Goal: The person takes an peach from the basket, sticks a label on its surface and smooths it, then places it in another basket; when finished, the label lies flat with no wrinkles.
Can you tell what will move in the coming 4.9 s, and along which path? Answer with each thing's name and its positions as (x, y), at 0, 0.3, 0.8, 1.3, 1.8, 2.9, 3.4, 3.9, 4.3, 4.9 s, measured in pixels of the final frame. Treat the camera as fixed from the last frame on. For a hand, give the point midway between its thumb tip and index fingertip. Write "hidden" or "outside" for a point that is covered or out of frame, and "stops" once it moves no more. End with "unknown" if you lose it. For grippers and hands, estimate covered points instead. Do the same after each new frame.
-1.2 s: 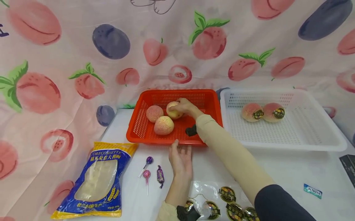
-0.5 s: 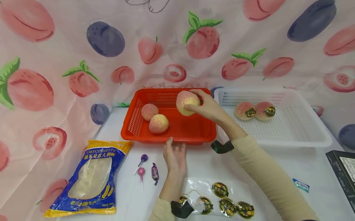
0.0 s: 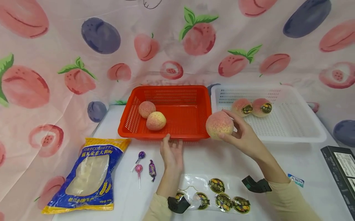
pink and yellow peach: (220, 125) (227, 139) (224, 154) (221, 156) stops
round black and gold sticker: (217, 185) (217, 185) (217, 185) (217, 185) (217, 185) (225, 187) (228, 184) (228, 178) (226, 174) (222, 159)
left hand: (170, 134) (170, 134) (170, 133) (170, 133) (184, 144) (206, 179) (206, 180) (211, 177) (221, 174) (217, 157)
right hand: (221, 123) (230, 139) (228, 153) (223, 154) (222, 156) (227, 186) (229, 185) (229, 180) (227, 175) (228, 157)

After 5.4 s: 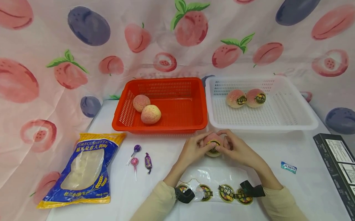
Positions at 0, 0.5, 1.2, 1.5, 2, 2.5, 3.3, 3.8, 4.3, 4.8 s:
pink and yellow peach: (214, 145) (212, 143) (213, 144) (214, 147) (214, 148) (213, 147) (219, 151) (232, 118) (230, 94) (227, 89)
round black and gold sticker: (214, 147) (213, 147) (214, 148) (215, 151) (215, 151) (216, 151) (221, 156) (233, 122) (234, 94) (230, 88)
left hand: (214, 138) (212, 135) (213, 138) (215, 144) (211, 147) (215, 145) (225, 147) (234, 113) (233, 87) (227, 83)
right hand: (217, 142) (217, 139) (217, 139) (220, 144) (220, 149) (260, 133) (289, 125) (289, 124) unknown

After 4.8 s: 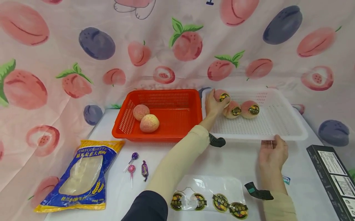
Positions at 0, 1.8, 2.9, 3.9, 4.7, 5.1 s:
pink and yellow peach: (221, 99) (219, 107) (216, 107) stops
round black and gold sticker: (224, 98) (224, 105) stops
left hand: (221, 93) (220, 102) (198, 117) (177, 141) (162, 136) (161, 137)

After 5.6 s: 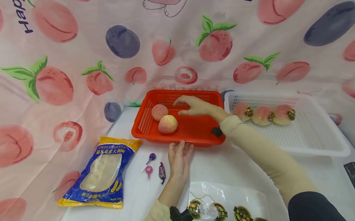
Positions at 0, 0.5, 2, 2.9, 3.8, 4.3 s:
pink and yellow peach: (168, 124) (168, 124) (168, 124) (170, 111) (201, 112) (224, 129)
right hand: (177, 111) (165, 124) (170, 121) (172, 107) (205, 108) (229, 125)

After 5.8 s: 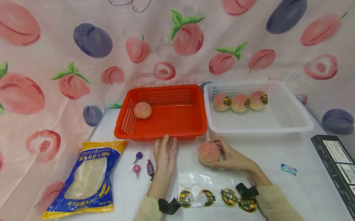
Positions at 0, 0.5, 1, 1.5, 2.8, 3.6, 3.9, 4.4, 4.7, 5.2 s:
round black and gold sticker: (247, 204) (247, 204) (247, 203) (251, 202) (210, 156) (207, 157) (207, 155) (208, 157) (211, 159) (209, 156)
left hand: (168, 135) (195, 158) (197, 172) (197, 172) (204, 154) (207, 145) (206, 146) (208, 151) stops
right hand: (212, 154) (220, 154) (239, 195) (244, 201) (213, 156) (213, 149) (214, 148) (212, 146) (213, 147) (257, 132)

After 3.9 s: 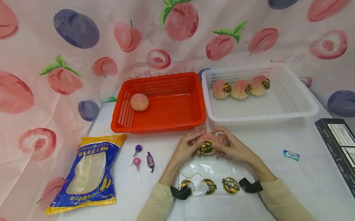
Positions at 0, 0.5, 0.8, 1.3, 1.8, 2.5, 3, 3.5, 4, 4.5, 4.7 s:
pink and yellow peach: (207, 144) (208, 144) (209, 146) (206, 144) (204, 143) (220, 111) (244, 86) (266, 90) (265, 98) (265, 101) (263, 104)
round black and gold sticker: (206, 147) (207, 148) (210, 151) (209, 147) (207, 146) (223, 114) (250, 85) (271, 89) (269, 99) (270, 102) (268, 104)
left hand: (205, 137) (207, 143) (206, 141) (207, 141) (208, 140) (223, 106) (250, 79) (269, 83) (269, 92) (270, 96) (269, 98)
right hand: (213, 139) (211, 137) (213, 138) (258, 121) (275, 115) stops

